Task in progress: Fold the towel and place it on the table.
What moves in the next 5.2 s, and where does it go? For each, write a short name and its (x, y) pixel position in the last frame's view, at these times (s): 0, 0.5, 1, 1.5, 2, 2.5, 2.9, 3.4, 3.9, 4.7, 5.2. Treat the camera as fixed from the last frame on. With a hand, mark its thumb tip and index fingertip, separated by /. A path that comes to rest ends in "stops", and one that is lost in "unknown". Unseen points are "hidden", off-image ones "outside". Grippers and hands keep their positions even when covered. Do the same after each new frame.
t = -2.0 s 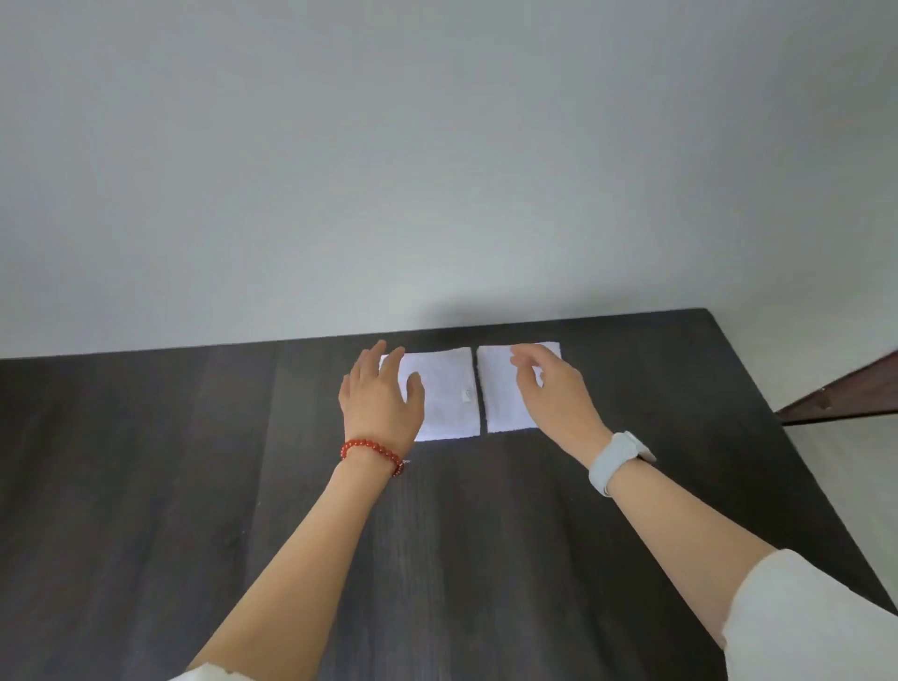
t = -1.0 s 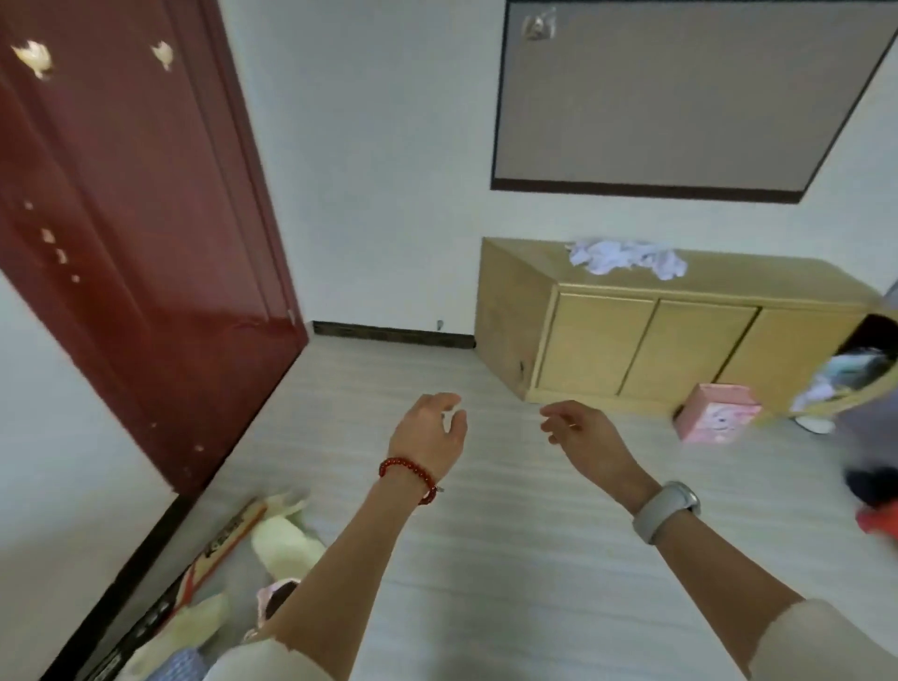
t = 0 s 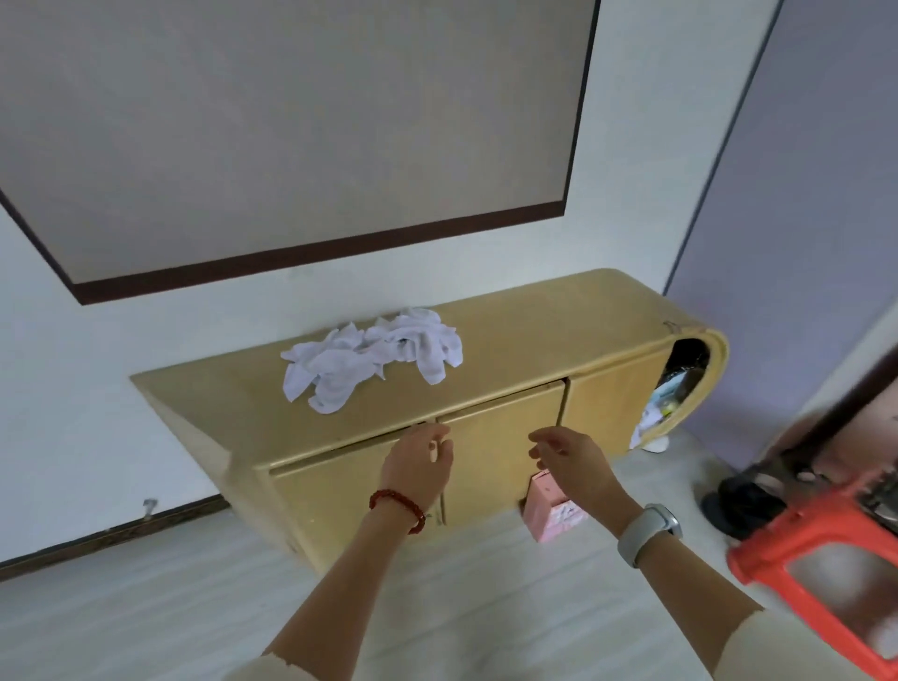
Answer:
small white towel: (421, 344) (421, 344) (421, 337) (484, 257) (524, 243) (580, 213) (560, 234) (540, 266) (590, 223) (556, 336) (555, 344)
left hand: (448, 441)/(450, 431) (394, 348)/(396, 343) (410, 325)/(411, 326) (471, 227)/(473, 232) (524, 205)/(523, 213) (560, 194)/(560, 189) (561, 201)/(560, 199) (550, 224)/(535, 223) (535, 205)/(536, 205) (521, 312)/(523, 313) (519, 309)/(523, 314)
right hand: (543, 445)/(528, 439) (449, 349)/(448, 348) (426, 324)/(426, 324) (501, 224)/(498, 217) (560, 235)/(554, 221) (573, 182)/(567, 181) (560, 210)/(567, 214) (587, 202)/(579, 206) (622, 202)/(619, 202) (602, 322)/(600, 326) (602, 321)/(599, 326)

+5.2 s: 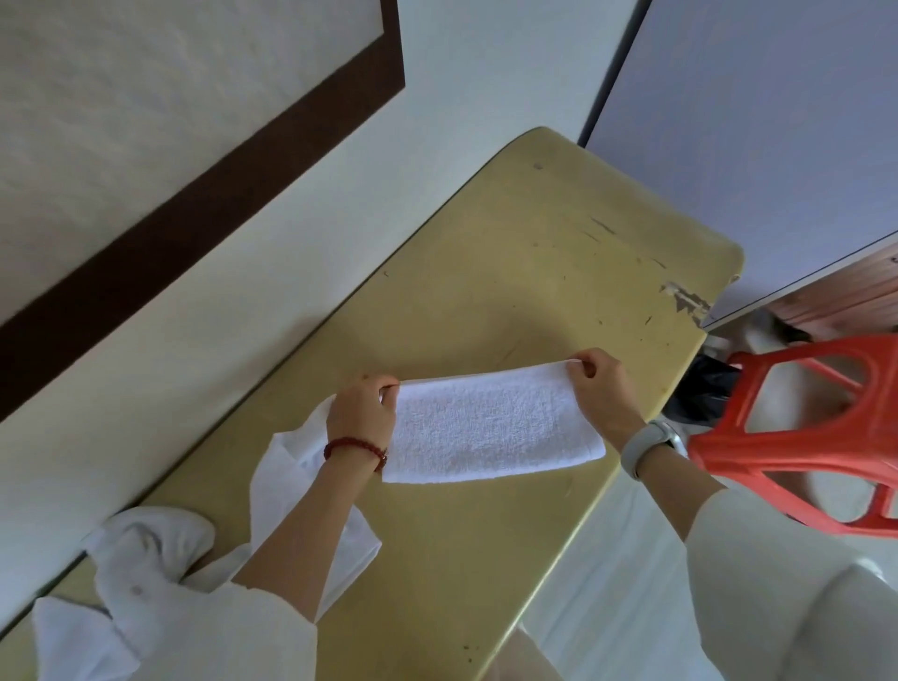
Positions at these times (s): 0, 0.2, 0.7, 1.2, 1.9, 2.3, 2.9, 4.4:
small white towel: (488, 424) (487, 424) (485, 424) (479, 422) (497, 420) (469, 422) (469, 424) (487, 429)
left hand: (385, 384)/(397, 385) (384, 380)/(392, 381) (385, 376)/(391, 384) (435, 410)/(434, 386) (455, 417)/(447, 377) (425, 401)/(441, 343) (470, 525)/(469, 525) (445, 437)/(452, 436)
right hand: (575, 361)/(566, 364) (576, 366)/(568, 367) (581, 369)/(570, 362) (502, 417)/(495, 390) (565, 408)/(558, 392) (557, 493)/(535, 473) (558, 501)/(557, 507) (564, 435)/(539, 414)

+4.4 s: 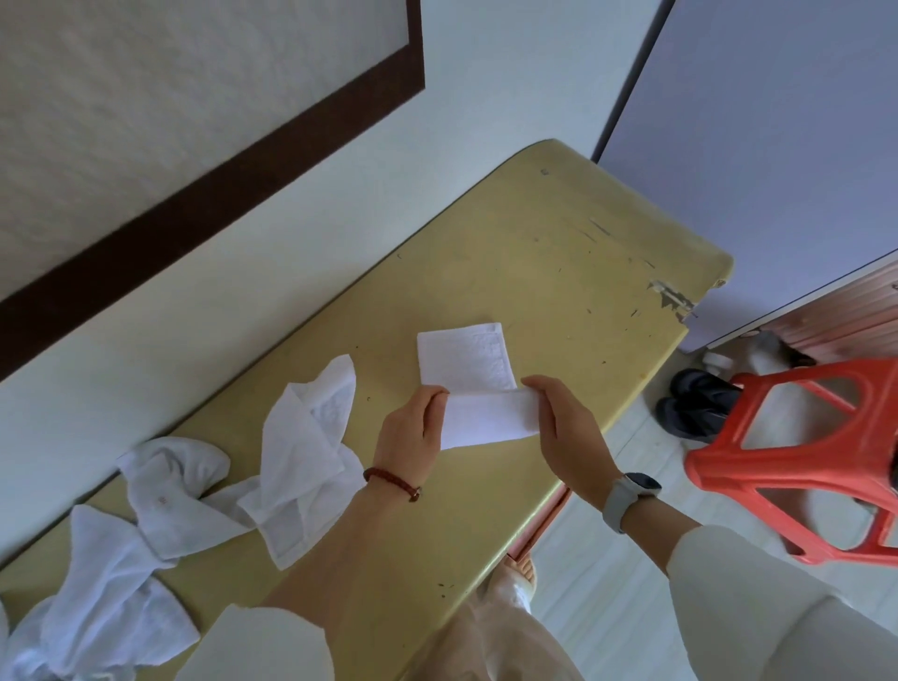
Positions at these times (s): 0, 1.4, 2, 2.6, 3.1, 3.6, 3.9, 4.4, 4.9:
small white towel: (474, 388) (468, 376) (463, 377) (473, 375) (473, 376) (474, 369) (492, 366) (500, 602) hidden
left hand: (437, 391)/(443, 394) (422, 330)/(421, 332) (445, 373)/(440, 347) (449, 382)/(435, 347) (449, 382)/(435, 347) (447, 381)/(436, 352) (420, 365)/(415, 346) (421, 636)/(440, 638) unknown
right hand: (541, 394)/(522, 379) (495, 320)/(490, 320) (487, 361)/(482, 344) (500, 349)/(505, 334) (504, 358)/(510, 358) (485, 334)/(496, 328) (479, 330)/(476, 324) (536, 575)/(517, 551) unknown

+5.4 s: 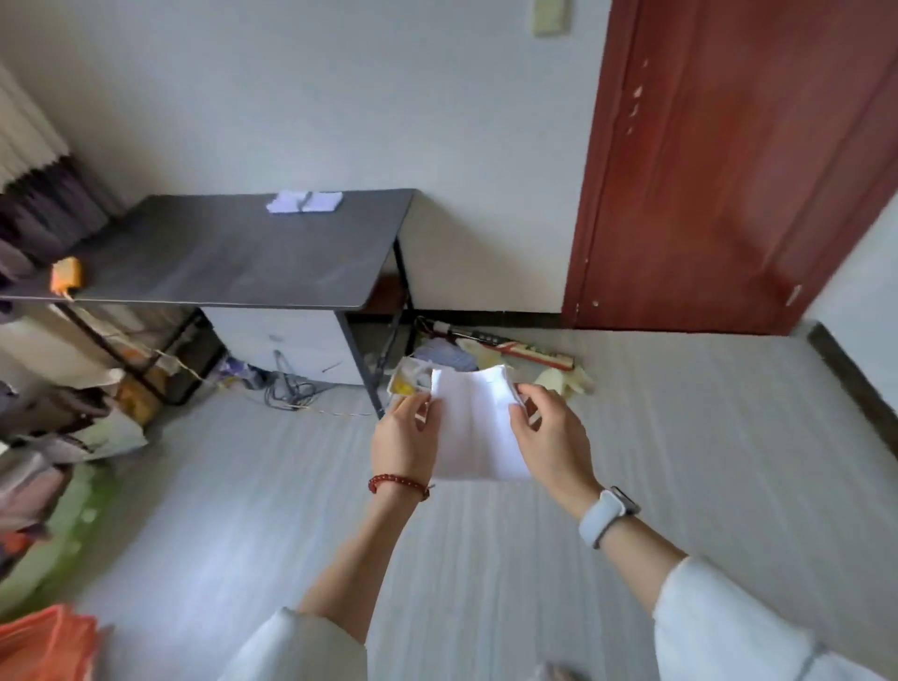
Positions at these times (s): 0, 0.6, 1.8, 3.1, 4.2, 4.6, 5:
small white towel: (476, 424) (254, 275) (314, 189) (321, 200) (321, 200) hidden hidden
left hand: (431, 403)/(432, 400) (226, 265)/(233, 269) (302, 183)/(305, 187) (316, 200)/(317, 197) (293, 193)/(305, 191) (439, 309)/(462, 310) (799, 624)/(848, 642)
right hand: (514, 404)/(512, 393) (270, 255)/(272, 258) (326, 181)/(328, 183) (331, 205)/(342, 199) (325, 210)/(330, 212) (451, 371)/(462, 369) outside

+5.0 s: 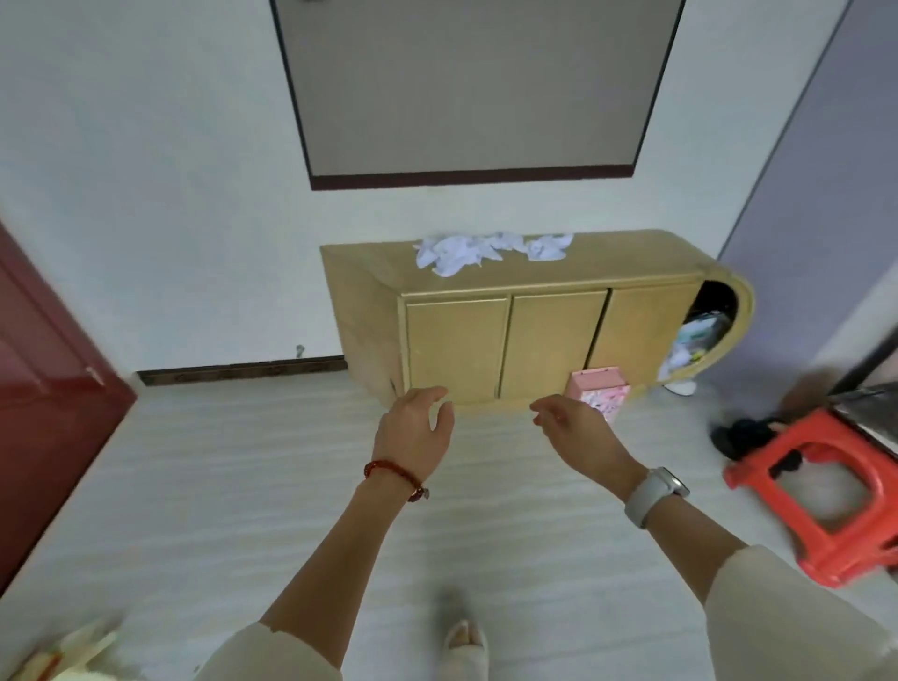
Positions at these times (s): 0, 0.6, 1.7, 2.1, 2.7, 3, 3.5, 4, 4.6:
small white towel with tag: (549, 247) (549, 247) (548, 245) (584, 217) (653, 180) (626, 242) (624, 250) (622, 262) (619, 260)
left hand: (446, 403)/(446, 389) (541, 251)/(544, 249) (535, 246)/(535, 246) (576, 209)/(575, 211) (622, 171)/(622, 173) (586, 249)/(593, 246) (597, 240)/(599, 239) (595, 245)/(596, 247) (603, 247)/(606, 246)
right hand: (542, 413)/(529, 410) (595, 260)/(586, 262) (556, 247)/(555, 247) (624, 203)/(621, 204) (687, 185)/(686, 184) (656, 260)/(651, 258) (662, 250)/(661, 252) (662, 255)/(661, 259) (649, 255)/(648, 254)

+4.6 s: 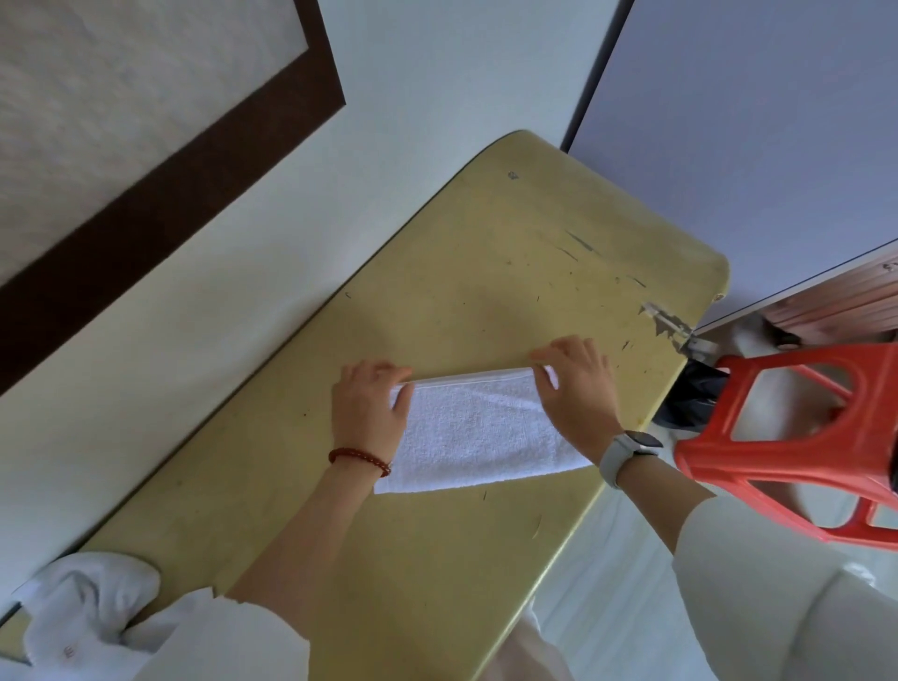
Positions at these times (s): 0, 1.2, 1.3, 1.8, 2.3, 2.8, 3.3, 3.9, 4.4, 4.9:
small white towel with tag: (477, 430) (474, 426) (475, 427) (484, 426) (475, 445) (445, 465) (438, 473) (450, 520) (433, 479) (417, 435)
left hand: (404, 386)/(408, 378) (431, 376)/(439, 381) (432, 378)/(438, 374) (447, 428)/(436, 389) (430, 456)/(430, 441) (442, 548)/(453, 540) (477, 571)/(455, 544) (439, 580)/(447, 567) (397, 474)/(398, 485) (364, 411)/(364, 420)
right hand: (541, 366)/(535, 357) (501, 369)/(498, 374) (505, 361)/(498, 364) (525, 397)/(528, 371) (581, 443)/(563, 433) (553, 523)/(532, 522) (531, 518)/(527, 520) (549, 572)/(524, 535) (501, 436)/(490, 422) (453, 368)/(453, 361)

